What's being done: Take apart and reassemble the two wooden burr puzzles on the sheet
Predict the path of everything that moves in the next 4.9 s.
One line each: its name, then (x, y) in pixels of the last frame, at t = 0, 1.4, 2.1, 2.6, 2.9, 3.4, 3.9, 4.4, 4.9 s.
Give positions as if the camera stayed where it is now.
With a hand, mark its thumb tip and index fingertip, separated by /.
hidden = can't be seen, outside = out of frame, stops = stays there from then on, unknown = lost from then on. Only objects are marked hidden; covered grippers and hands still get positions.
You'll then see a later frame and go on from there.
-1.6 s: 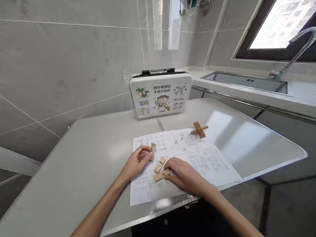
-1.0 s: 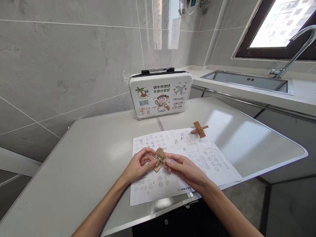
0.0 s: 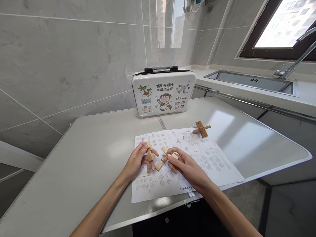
light wooden burr puzzle: (150, 153) (162, 157) (162, 160) (152, 145) (152, 145) (160, 153) (160, 157) (162, 159) (163, 160)
light notched wooden block: (169, 153) (158, 159) (158, 157) (155, 143) (156, 143) (156, 152) (156, 154) hidden hidden
light notched wooden block: (160, 164) (160, 164) (160, 164) (160, 164) (160, 163) (165, 159) (164, 160) (164, 160) hidden
left hand: (148, 145)/(151, 152) (167, 169)/(164, 151) (168, 172)/(163, 151) (157, 153)/(149, 140) (157, 153)/(149, 140) (164, 166)/(159, 147) (165, 170)/(160, 150) (167, 173)/(163, 152) (167, 173)/(163, 152)
right hand: (168, 155)/(167, 155) (164, 160)/(164, 153) (165, 154)/(161, 158) (165, 165)/(164, 155) (158, 171)/(162, 153) (169, 157)/(167, 152) (168, 158)/(167, 155) stops

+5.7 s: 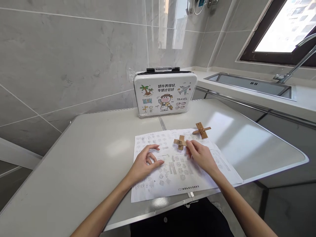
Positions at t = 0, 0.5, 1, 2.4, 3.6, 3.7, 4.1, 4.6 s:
light wooden burr puzzle: (181, 142) (188, 132) stops
left hand: (164, 161)/(160, 147) (163, 159)/(161, 154) (162, 158)/(161, 157) (161, 156)/(161, 158) stops
right hand: (186, 141)/(189, 153) (191, 130)/(193, 138) (189, 155)/(193, 166) (190, 157)/(190, 166) (191, 156)/(192, 164) (191, 156)/(191, 164) (190, 150)/(193, 157) (200, 130)/(199, 134)

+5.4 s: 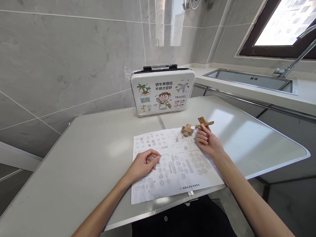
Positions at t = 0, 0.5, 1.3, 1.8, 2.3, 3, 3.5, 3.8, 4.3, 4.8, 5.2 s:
brown wooden cross puzzle: (204, 124) (181, 124) (152, 150) (153, 150) (152, 149) (154, 150) (154, 150) (153, 149) (156, 154) stops
left hand: (161, 158)/(161, 159) (160, 156)/(160, 157) (161, 164)/(152, 139) (161, 164)/(153, 140) (161, 161)/(151, 138) (161, 164)/(148, 137) (161, 164)/(150, 140) (160, 163)/(148, 139) (161, 167)/(156, 141) (162, 166)/(154, 140) (162, 165)/(155, 141)
right hand: (201, 126)/(203, 128) (180, 132)/(180, 139) (158, 154)/(159, 159) (158, 154)/(160, 159) (162, 149)/(158, 144) (161, 148)/(159, 149) (160, 148)/(159, 148) (160, 151)/(159, 151) (160, 145)/(160, 148) (161, 148)/(162, 151) (162, 145)/(161, 148)

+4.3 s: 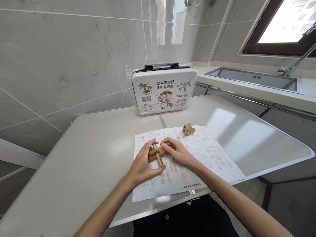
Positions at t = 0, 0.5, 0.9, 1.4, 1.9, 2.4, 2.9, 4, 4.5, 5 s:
brown wooden cross puzzle: (157, 153) (157, 152) (157, 151) (157, 152) (158, 153) (157, 152) (159, 149) (158, 153) (162, 142) (161, 142)
brown notched wooden slat: hidden hidden hidden hidden hidden hidden (153, 146) (143, 140) (142, 142) (144, 144)
brown slotted wooden slat: hidden hidden hidden hidden hidden hidden hidden (155, 154) (159, 143) (158, 143)
left hand: (163, 166)/(157, 140) (163, 165)/(155, 138) (163, 164)/(156, 140) (163, 164)/(157, 140) (164, 166)/(158, 140) (161, 164)/(157, 140) (158, 154)/(149, 135) (147, 143)/(142, 136) (147, 147)/(136, 134) (149, 150)/(142, 136)
right hand: (162, 144)/(161, 147) (162, 146)/(164, 150) (164, 144)/(162, 147) (164, 147)/(162, 148) (164, 147)/(162, 148) (165, 145)/(164, 146) (165, 146)/(163, 146) (165, 147)/(162, 148) (170, 138)/(168, 138) (169, 138)/(166, 139)

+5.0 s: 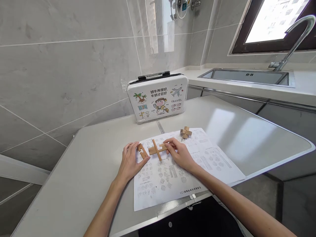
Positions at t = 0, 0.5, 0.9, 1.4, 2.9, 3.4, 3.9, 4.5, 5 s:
brown wooden cross puzzle: (159, 149) (156, 154) (154, 157) (155, 157) (154, 153) (153, 151) (153, 152) (153, 150) (155, 149)
brown slotted wooden slat: (157, 150) (154, 155) (150, 158) (148, 158) (143, 154) (142, 153) (141, 154) (137, 152) (132, 152)
left hand: (148, 157)/(142, 144) (145, 151)/(153, 148) (144, 154)/(153, 148) (143, 153)/(150, 148) (144, 154)/(146, 144) (144, 152)/(145, 142) (144, 151)/(144, 141) (139, 149)/(138, 140) (133, 149)/(131, 144)
right hand: (166, 144)/(164, 145) (163, 147)/(162, 149) (161, 150)/(159, 152) (160, 151)/(158, 153) (161, 149)/(160, 151) (162, 147)/(161, 149) (161, 148)/(160, 150) (162, 146)/(161, 148) (162, 146)/(164, 149)

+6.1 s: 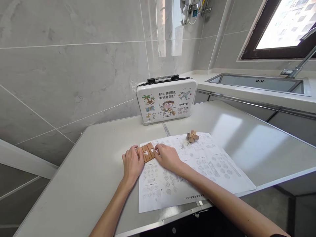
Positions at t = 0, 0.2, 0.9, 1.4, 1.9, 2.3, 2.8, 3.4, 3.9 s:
light wooden burr puzzle: (193, 137) (193, 137) (193, 135) (186, 134) (172, 149) (170, 162) (165, 160) (166, 159) (161, 159)
left hand: (140, 150)/(139, 148) (143, 151)/(142, 147) (151, 156)/(155, 156) (152, 156)/(155, 156) (157, 158)/(159, 156) (170, 172)/(166, 151) (166, 168)/(166, 153) (167, 169)/(163, 150) (167, 168)/(160, 151)
right hand: (157, 151)/(157, 152) (162, 150)/(161, 151) (181, 139)/(186, 128) (178, 139)/(179, 133) (181, 142)/(176, 148) (183, 155)/(177, 160) (176, 160)/(169, 161) (166, 154)/(168, 156) (165, 159)/(163, 158)

